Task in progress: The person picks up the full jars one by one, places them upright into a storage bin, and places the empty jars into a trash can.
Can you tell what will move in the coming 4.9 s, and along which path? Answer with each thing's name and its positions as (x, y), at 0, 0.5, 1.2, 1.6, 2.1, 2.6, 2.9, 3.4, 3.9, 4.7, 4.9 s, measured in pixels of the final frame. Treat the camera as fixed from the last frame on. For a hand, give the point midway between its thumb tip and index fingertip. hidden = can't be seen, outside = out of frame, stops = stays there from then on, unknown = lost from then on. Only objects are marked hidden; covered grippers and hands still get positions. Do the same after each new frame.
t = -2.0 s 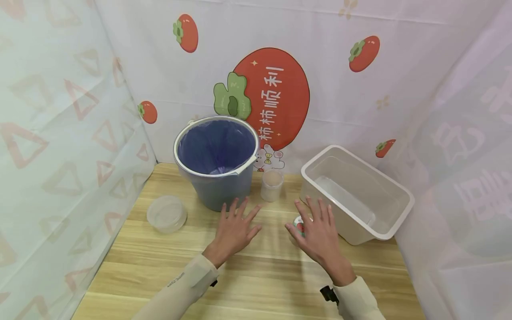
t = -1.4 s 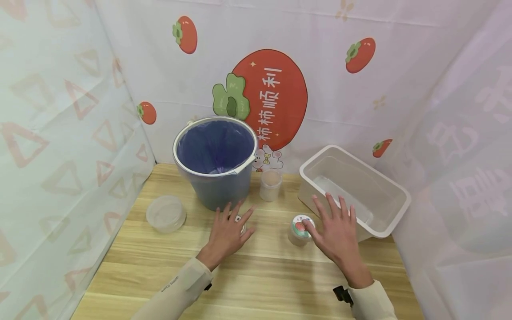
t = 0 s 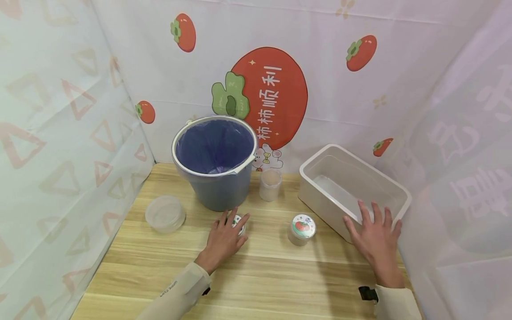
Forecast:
small jar with green-and-white lid label: (238, 225) (238, 225) (242, 223) (252, 217) (266, 209) (282, 202) (293, 196) (304, 193) (314, 187) (333, 178) (337, 176)
left hand: (247, 227) (247, 227) (251, 225) (261, 221) (276, 213) (293, 206) (303, 201) (315, 198) (325, 191) (346, 182) (349, 181)

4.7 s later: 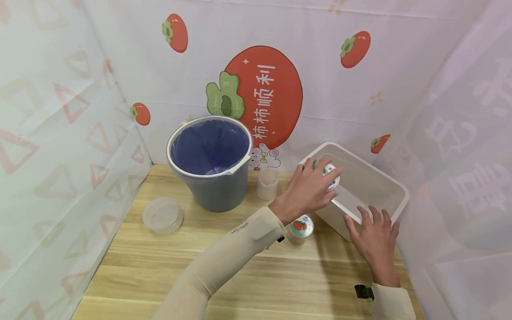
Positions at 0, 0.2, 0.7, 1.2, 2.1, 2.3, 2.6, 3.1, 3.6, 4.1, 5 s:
small jar with green-and-white lid label: (329, 176) (333, 174) (343, 171) (351, 168) (355, 175) (353, 178) (349, 180) (345, 180) (341, 181) (343, 183) hidden
left hand: (341, 180) (345, 179) (355, 176) (364, 175) (367, 184) (365, 186) (361, 187) (358, 189) (353, 190) (353, 191) (346, 194)

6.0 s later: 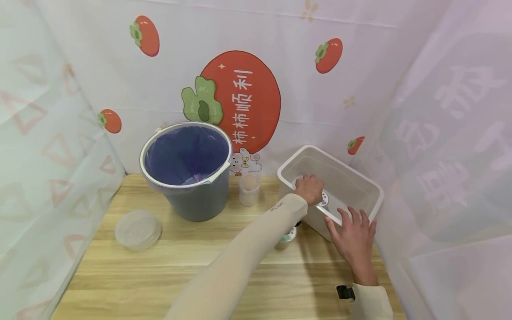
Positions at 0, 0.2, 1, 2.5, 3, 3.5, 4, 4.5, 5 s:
left hand: (321, 192) (319, 190) (318, 185) (287, 195) (272, 192) (252, 177) (212, 172) (188, 172) (179, 176)

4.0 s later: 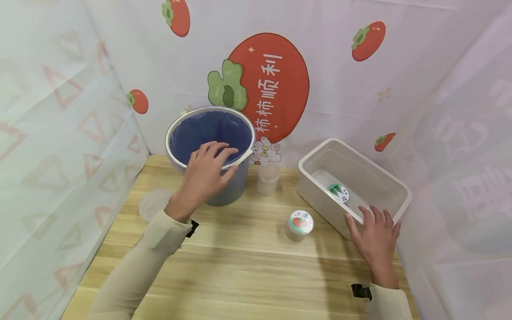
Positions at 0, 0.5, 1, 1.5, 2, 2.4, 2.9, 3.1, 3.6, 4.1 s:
left hand: (236, 160) (212, 158) (203, 161) (203, 162) stops
right hand: (356, 213) (356, 213) (356, 213) (354, 209) (328, 206) (305, 209) (290, 214) (288, 215) (283, 217) (285, 218)

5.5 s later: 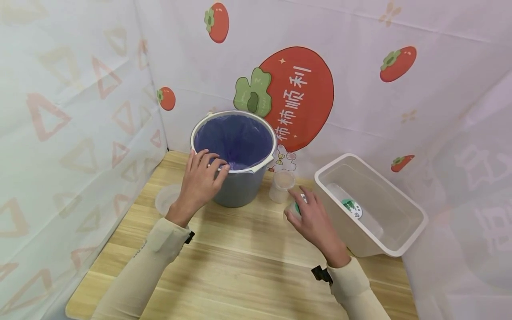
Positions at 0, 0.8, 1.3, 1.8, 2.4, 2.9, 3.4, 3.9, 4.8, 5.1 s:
small jar with red-and-teal lid label: (299, 209) (296, 177) (294, 158) (291, 145) (271, 131) (253, 131) (240, 140) hidden hidden hidden
right hand: (288, 202) (286, 169) (285, 149) (282, 135) (264, 116) (244, 116) (229, 136) (230, 146) (263, 132) (273, 130)

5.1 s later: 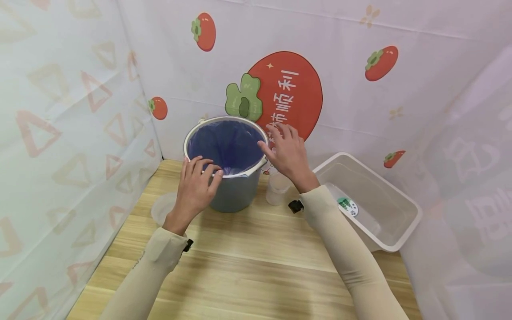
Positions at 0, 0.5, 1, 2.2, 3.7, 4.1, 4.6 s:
clear lidless plastic jar: (277, 189) (277, 189) (277, 189) (274, 187) (284, 171) (286, 162) (289, 150)
right hand: (264, 134) (275, 139) (275, 151) (266, 178) (279, 160) (281, 154) (283, 143)

